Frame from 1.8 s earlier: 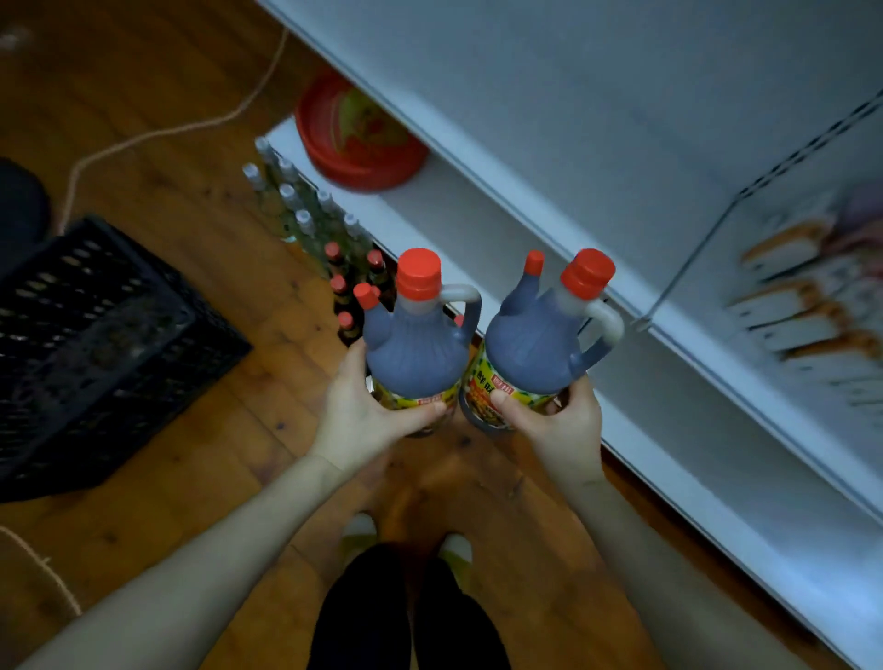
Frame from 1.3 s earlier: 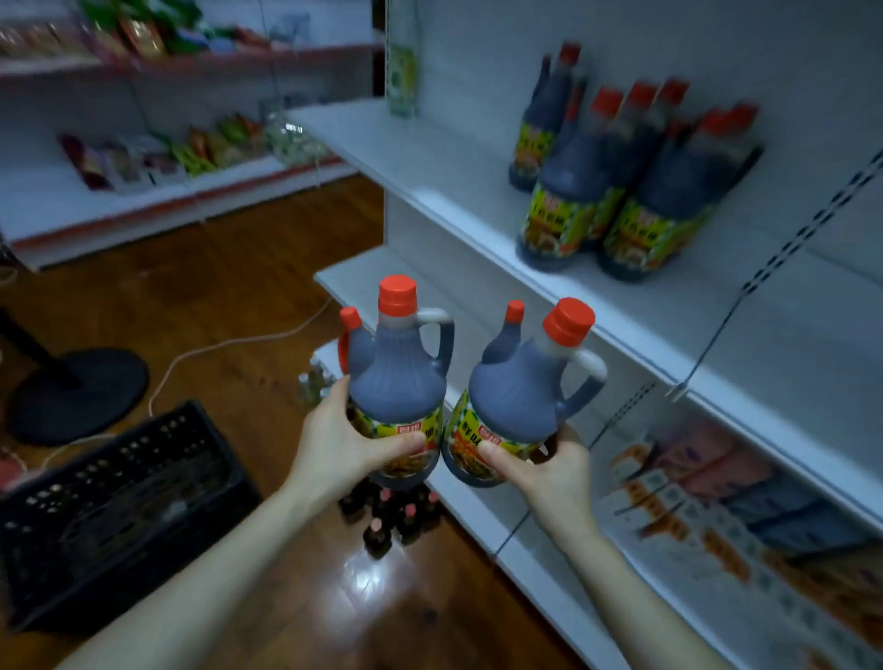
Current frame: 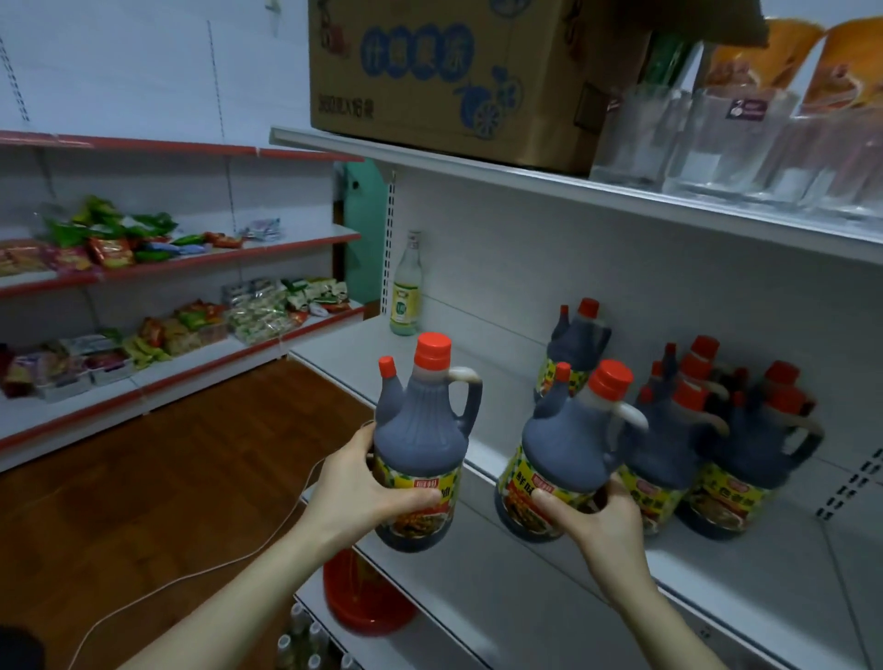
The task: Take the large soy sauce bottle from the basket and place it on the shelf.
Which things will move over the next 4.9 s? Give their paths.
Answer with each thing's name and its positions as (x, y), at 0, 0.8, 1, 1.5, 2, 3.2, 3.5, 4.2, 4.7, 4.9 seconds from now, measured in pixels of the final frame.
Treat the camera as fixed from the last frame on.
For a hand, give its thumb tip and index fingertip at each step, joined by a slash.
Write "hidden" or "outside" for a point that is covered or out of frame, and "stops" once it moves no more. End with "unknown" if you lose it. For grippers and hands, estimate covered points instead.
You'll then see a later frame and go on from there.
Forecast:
large soy sauce jug with red cap: (421, 445) (454, 369) (457, 369) (456, 369) (457, 368) (457, 369) (457, 369) (503, 384) (523, 395) (531, 398)
large soy sauce jug with red cap: (566, 453) (525, 373) (524, 370) (532, 362) (543, 363) (545, 363) (545, 363) (555, 352) stops
left hand: (438, 495)/(406, 425) (458, 399)/(445, 364) (458, 398)/(449, 363) (456, 398)/(449, 361) (456, 399)/(449, 362) (456, 399)/(449, 361) (456, 400)/(449, 361) (502, 417)/(498, 376) (522, 430)/(518, 387) (531, 435)/(523, 390)
right hand: (528, 499)/(562, 459) (515, 427)/(547, 404) (514, 421)/(546, 398) (527, 401)/(558, 393) (521, 413)/(557, 399) (520, 418)/(556, 400) (517, 413)/(554, 401) (529, 477)/(546, 504) stops

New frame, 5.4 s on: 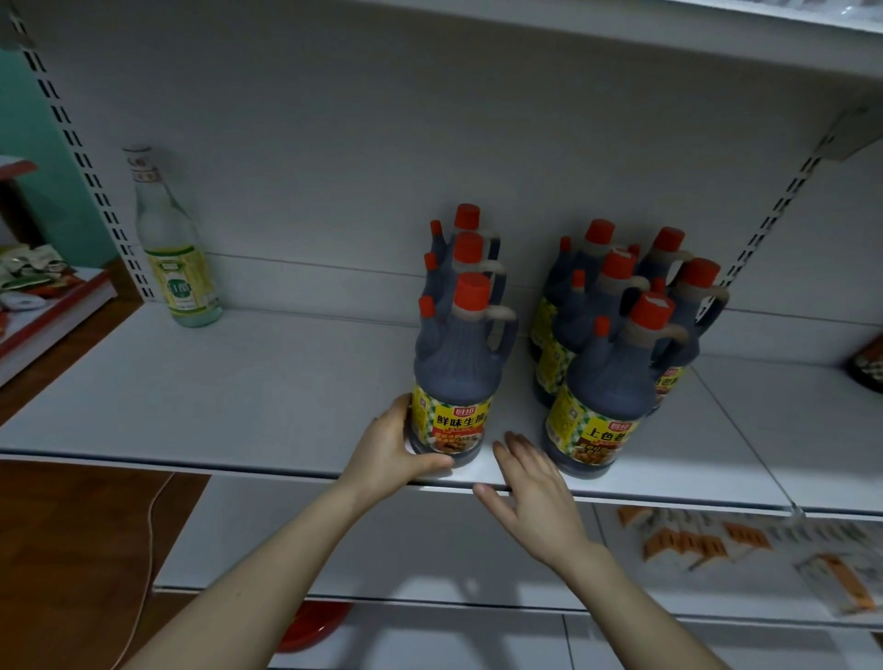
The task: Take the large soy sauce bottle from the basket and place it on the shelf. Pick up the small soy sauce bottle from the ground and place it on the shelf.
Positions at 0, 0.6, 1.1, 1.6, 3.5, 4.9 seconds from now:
left hand: (456, 464)/(433, 405) (460, 461)/(438, 403) (458, 458)/(436, 405) (460, 477)/(412, 434) outside outside
right hand: (480, 468)/(497, 461) (480, 468)/(498, 460) (476, 469)/(496, 462) (480, 489)/(499, 475) outside outside

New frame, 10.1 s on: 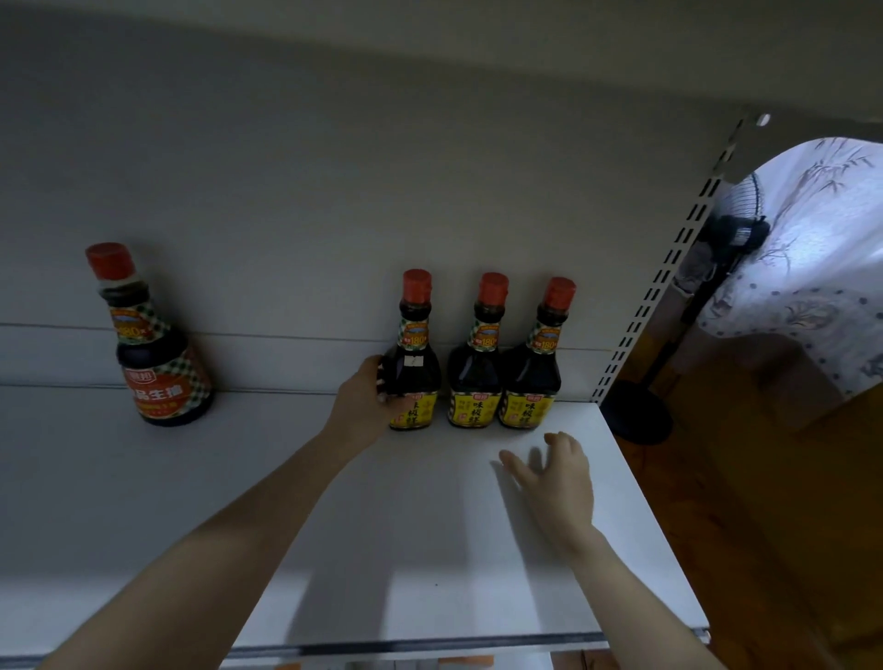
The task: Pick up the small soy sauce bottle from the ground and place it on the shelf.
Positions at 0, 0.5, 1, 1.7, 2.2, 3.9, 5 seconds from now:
left hand: (409, 401)/(390, 363) (419, 390)/(409, 349) (374, 425)/(350, 383) unknown
right hand: (504, 453)/(545, 436) (499, 459)/(532, 475) (485, 464)/(506, 471) outside unknown

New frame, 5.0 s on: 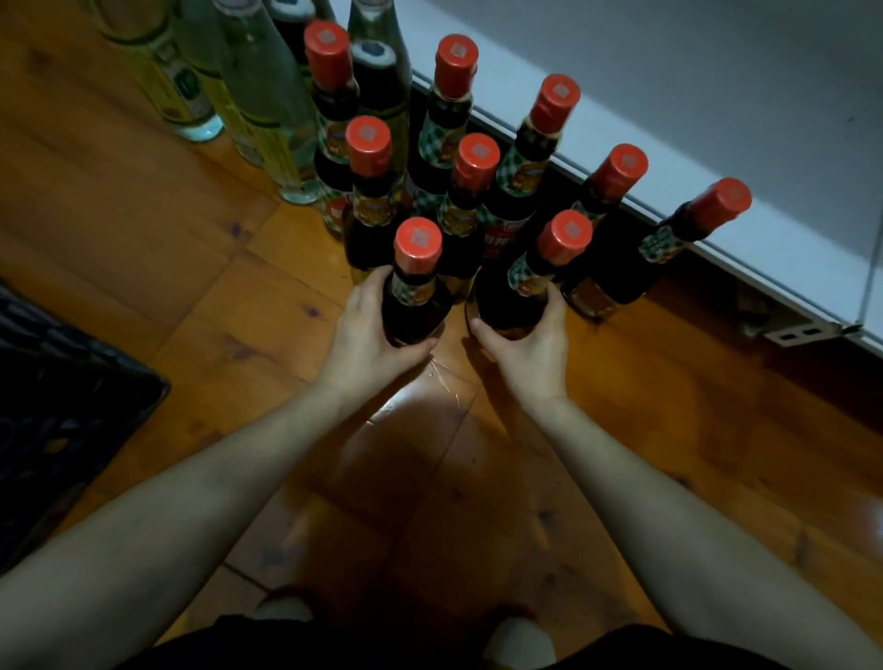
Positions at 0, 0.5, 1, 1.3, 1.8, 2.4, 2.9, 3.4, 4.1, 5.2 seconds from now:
small soy sauce bottle with red cap: (415, 290) outside hidden hidden hidden hidden hidden hidden hidden hidden
small soy sauce bottle with red cap: (521, 283) outside hidden hidden hidden hidden hidden hidden hidden hidden

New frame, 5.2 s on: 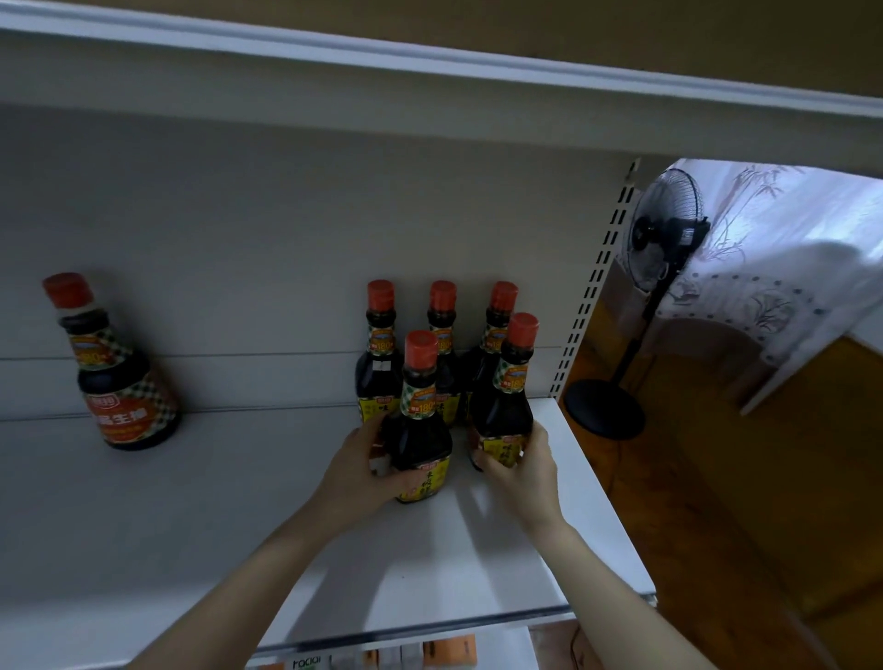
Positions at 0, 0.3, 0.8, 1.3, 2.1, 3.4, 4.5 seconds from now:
small soy sauce bottle with red cap: (418, 426) (419, 424) (432, 403) (439, 404) (442, 401) hidden hidden
left hand: (428, 475)/(403, 411) (430, 468)/(404, 406) (434, 454)/(413, 400) (440, 451)/(414, 391) (437, 454)/(405, 411) unknown
right hand: (475, 448)/(509, 412) (473, 451)/(507, 414) (485, 465)/(505, 430) (483, 466)/(502, 428) (487, 466)/(506, 445) unknown

